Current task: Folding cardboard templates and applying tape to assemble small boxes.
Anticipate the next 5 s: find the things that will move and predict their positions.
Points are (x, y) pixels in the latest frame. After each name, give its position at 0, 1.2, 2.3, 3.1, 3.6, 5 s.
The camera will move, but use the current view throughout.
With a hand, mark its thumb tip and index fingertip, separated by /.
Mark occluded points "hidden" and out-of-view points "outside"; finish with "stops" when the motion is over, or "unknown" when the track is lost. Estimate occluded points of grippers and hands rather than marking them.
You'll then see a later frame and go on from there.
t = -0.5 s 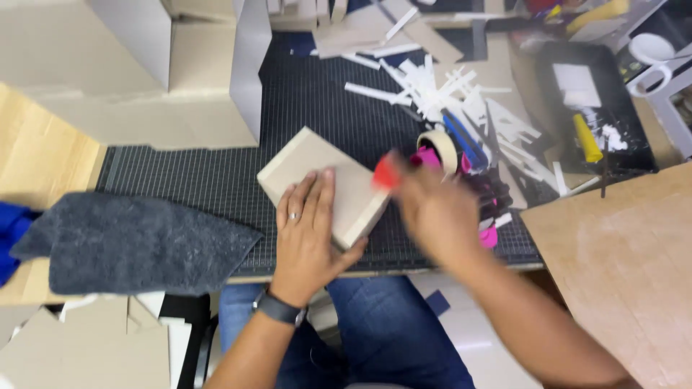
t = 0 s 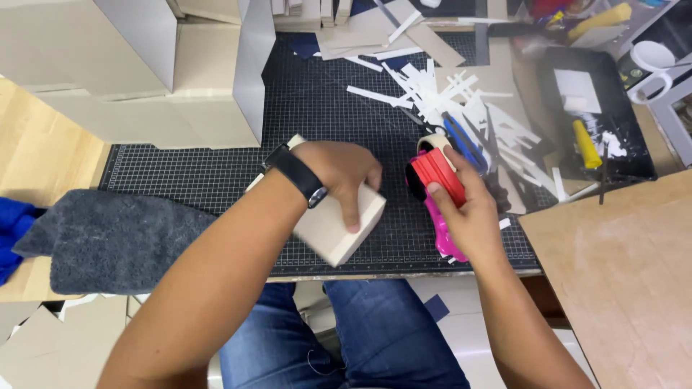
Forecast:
small folded cardboard box: (322, 211) (339, 185) (343, 184) (320, 206) (343, 197) (347, 201)
red plastic scraper: (438, 177) (387, 219) (540, 171) (524, 198) stops
thin dark glue brush: (603, 173) (603, 173) (603, 173) (615, 178) (619, 179) (655, 158)
left hand: (357, 230)/(376, 196) (380, 245)/(376, 251) (370, 250)/(374, 245) (376, 263)/(364, 240) (343, 236)/(352, 170) (343, 156)/(331, 153)
right hand: (428, 188)/(443, 149) (388, 236)/(390, 202) (535, 178)/(567, 153) (588, 172)/(599, 169) (613, 187)/(624, 178) (667, 152)/(655, 151)

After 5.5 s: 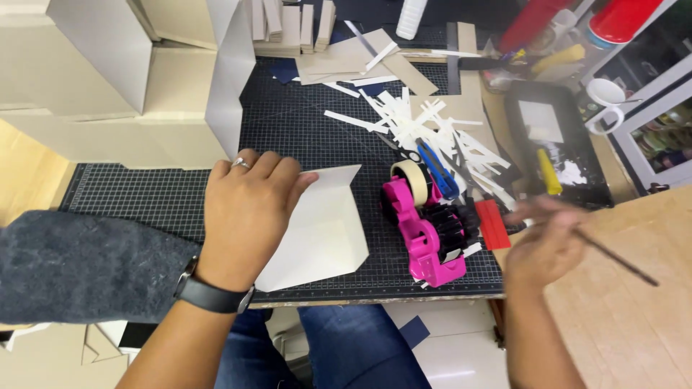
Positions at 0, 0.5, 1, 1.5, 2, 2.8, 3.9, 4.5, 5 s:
thin dark glue brush: (584, 238) (434, 220) (432, 219) (453, 227) (433, 215) (472, 258) (457, 239) (458, 237) (447, 225)
left hand: (316, 176)/(285, 188) (317, 169)/(287, 178) (315, 166)/(286, 177) (314, 165)/(285, 176) (314, 164)/(284, 176) (312, 164)/(281, 177) (313, 163)/(282, 175) (311, 161)/(288, 169) (313, 161)/(283, 173)
right hand: (572, 214)/(539, 202) (426, 212)/(412, 207) (424, 211)/(409, 206) (445, 217)/(430, 223) (427, 206)/(410, 207) (465, 248)/(448, 256) (454, 230)/(433, 227) (457, 227)/(435, 232) (445, 217)/(428, 217)

